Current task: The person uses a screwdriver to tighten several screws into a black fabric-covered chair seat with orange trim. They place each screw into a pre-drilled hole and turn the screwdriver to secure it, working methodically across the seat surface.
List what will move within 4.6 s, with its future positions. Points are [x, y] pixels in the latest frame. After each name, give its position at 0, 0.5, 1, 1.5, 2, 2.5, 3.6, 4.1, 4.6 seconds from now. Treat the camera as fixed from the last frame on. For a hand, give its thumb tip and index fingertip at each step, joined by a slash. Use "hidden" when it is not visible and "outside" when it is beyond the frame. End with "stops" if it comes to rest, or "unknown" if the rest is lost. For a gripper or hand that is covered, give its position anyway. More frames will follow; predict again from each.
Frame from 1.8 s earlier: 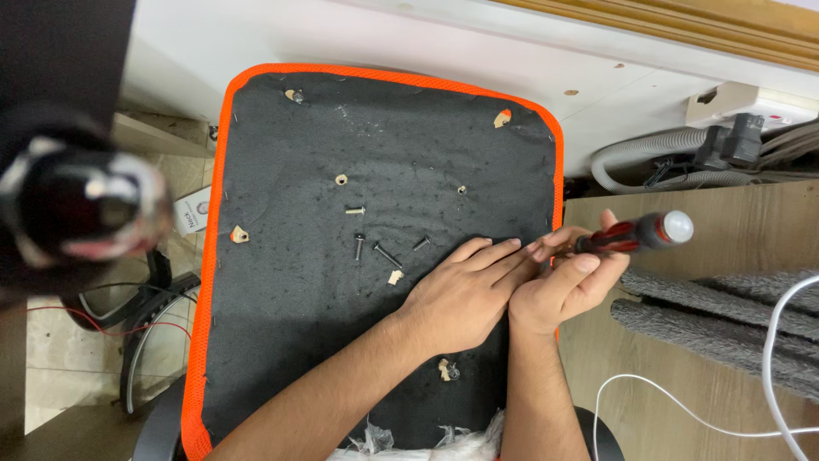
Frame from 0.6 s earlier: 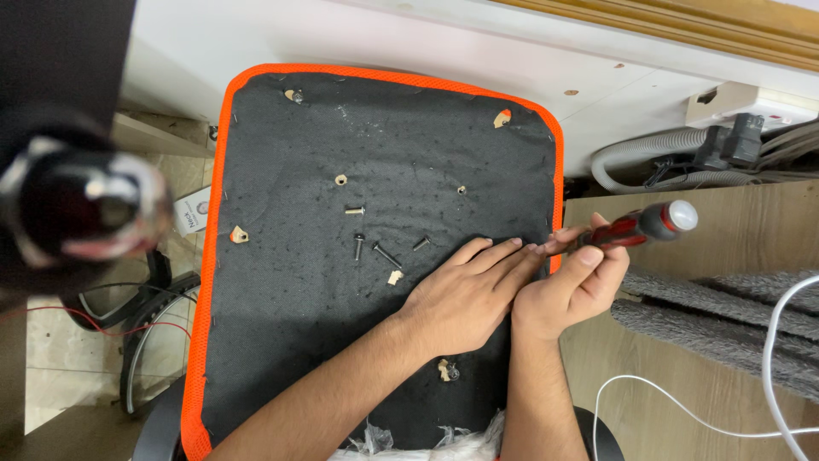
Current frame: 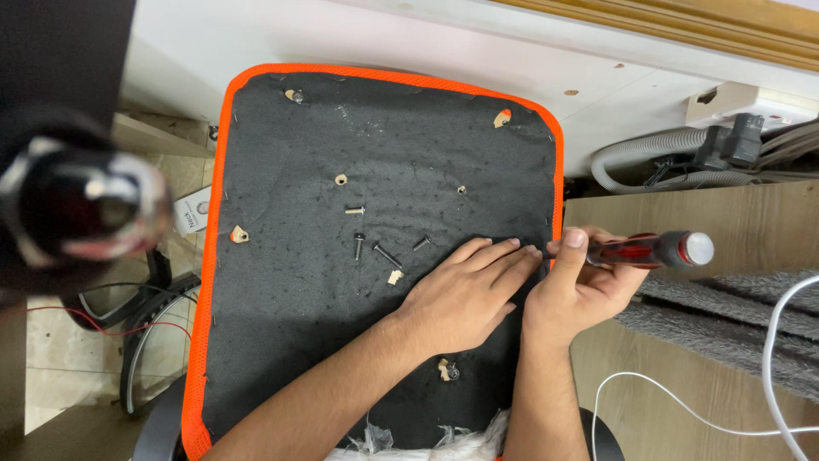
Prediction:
red and black screwdriver: [637, 251] [637, 252] [641, 246] [627, 229] [627, 229] [637, 241] [640, 234] [637, 239] [648, 241]
left hand: [512, 311]/[534, 255] [512, 311]/[531, 259] [512, 311]/[532, 260] [513, 311]/[533, 262] [513, 312]/[533, 265] [513, 311]/[526, 277] [510, 311]/[526, 277] [510, 312]/[519, 283] [461, 246]/[456, 204]
right hand: [579, 232]/[606, 235] [578, 237]/[605, 233] [580, 247]/[599, 231] [582, 246]/[592, 228] [582, 234]/[590, 225] [587, 235]/[604, 233] [595, 235]/[605, 234] [579, 236]/[608, 241] [592, 233]/[614, 229]

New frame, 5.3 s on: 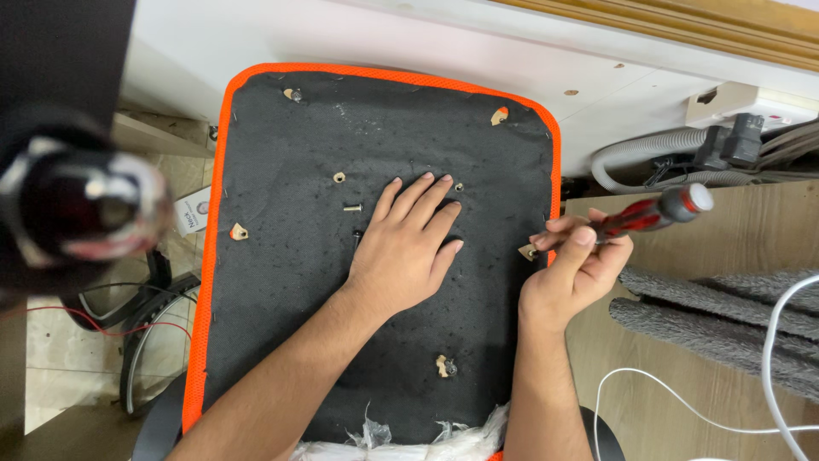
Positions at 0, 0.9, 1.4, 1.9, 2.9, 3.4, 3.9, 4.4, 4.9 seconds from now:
red and black screwdriver: [636, 218] [597, 179] [599, 178] [603, 183] [625, 200] [619, 201] [635, 220] [627, 215] [616, 208]
right hand: [587, 229]/[593, 216] [559, 200]/[573, 192] [567, 203]/[571, 191] [560, 202]/[581, 198] [585, 221]/[588, 202] [580, 216]/[596, 208] [583, 222]/[582, 212] [569, 217]/[586, 212] [554, 224]/[558, 227]

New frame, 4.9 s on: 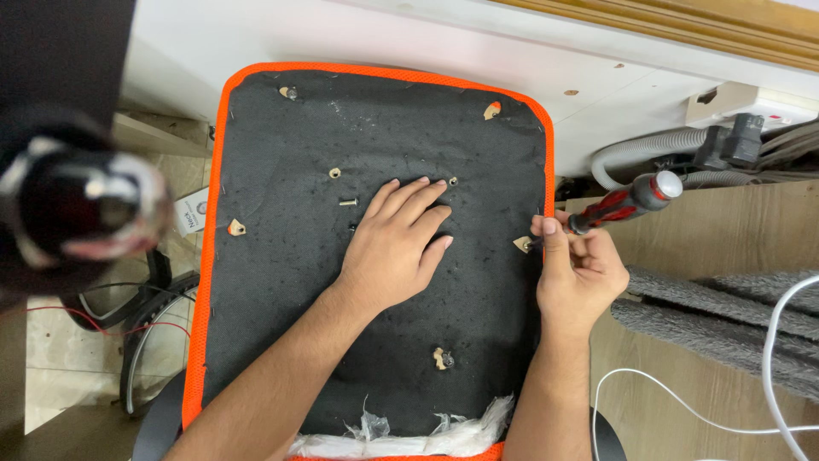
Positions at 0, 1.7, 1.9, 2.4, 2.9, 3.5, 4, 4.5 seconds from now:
red and black screwdriver: [614, 206] [631, 215] [629, 219] [621, 222] [618, 220] [624, 214] [616, 211] [624, 217]

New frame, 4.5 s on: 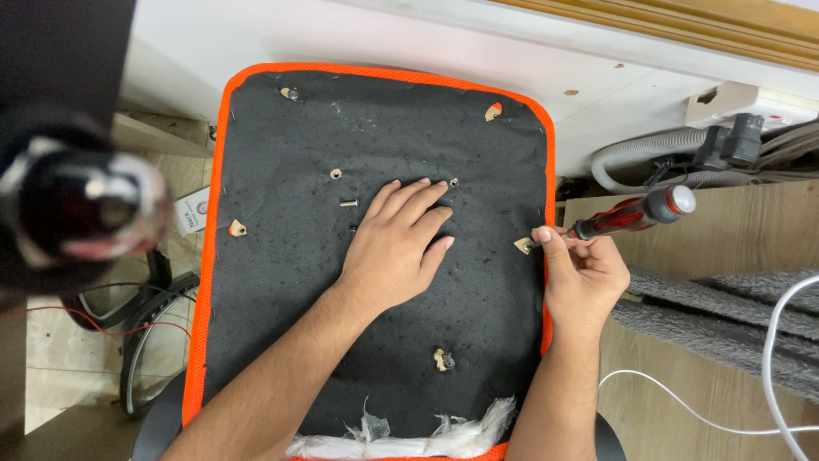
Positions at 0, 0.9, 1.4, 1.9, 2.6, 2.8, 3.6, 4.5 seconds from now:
red and black screwdriver: [624, 216] [623, 221] [626, 224] [623, 222] [603, 201] [604, 209] [610, 220] [569, 172]
right hand: [547, 231]/[557, 234] [544, 232]/[559, 237] [546, 231]/[555, 232] [548, 233]/[558, 234] [545, 231]/[549, 232] [542, 231]/[552, 241] [539, 232]/[558, 243] [498, 219]/[499, 215]

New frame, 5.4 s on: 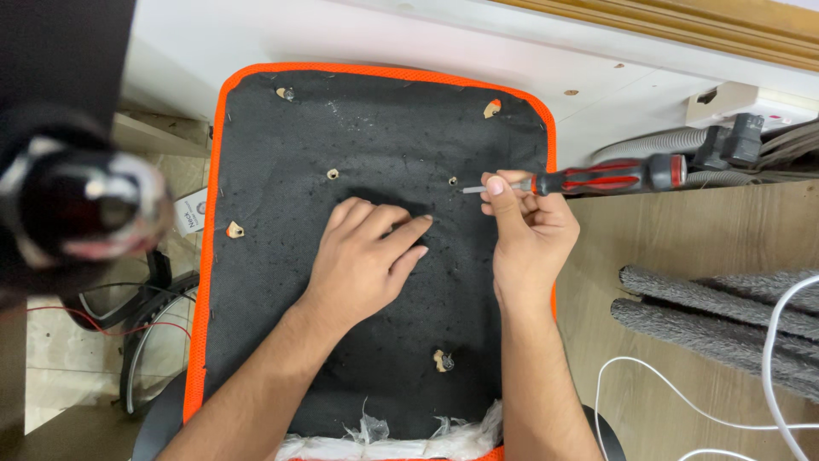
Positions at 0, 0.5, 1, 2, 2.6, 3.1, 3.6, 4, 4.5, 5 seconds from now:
red and black screwdriver: [589, 179] [530, 204] [557, 214] [548, 193] [516, 178] [500, 143] [515, 138] [504, 132] [501, 137] [506, 144]
small dark metal screw: [429, 218] [427, 223] [464, 182] [459, 180] hidden hidden hidden hidden hidden hidden
left hand: [420, 247]/[425, 224] [419, 232]/[424, 221] [464, 185]/[461, 178] [460, 186]/[459, 156] [463, 184]/[462, 173] [457, 175]/[459, 173] stops
right hand: [494, 182]/[499, 177] [474, 180]/[479, 176] [500, 179]/[499, 175] [480, 177]/[484, 178] [465, 170]/[478, 169] [461, 165]/[468, 164] [464, 162]/[464, 154] [459, 163]/[463, 157] [459, 164]/[465, 162] [460, 163]/[468, 172]

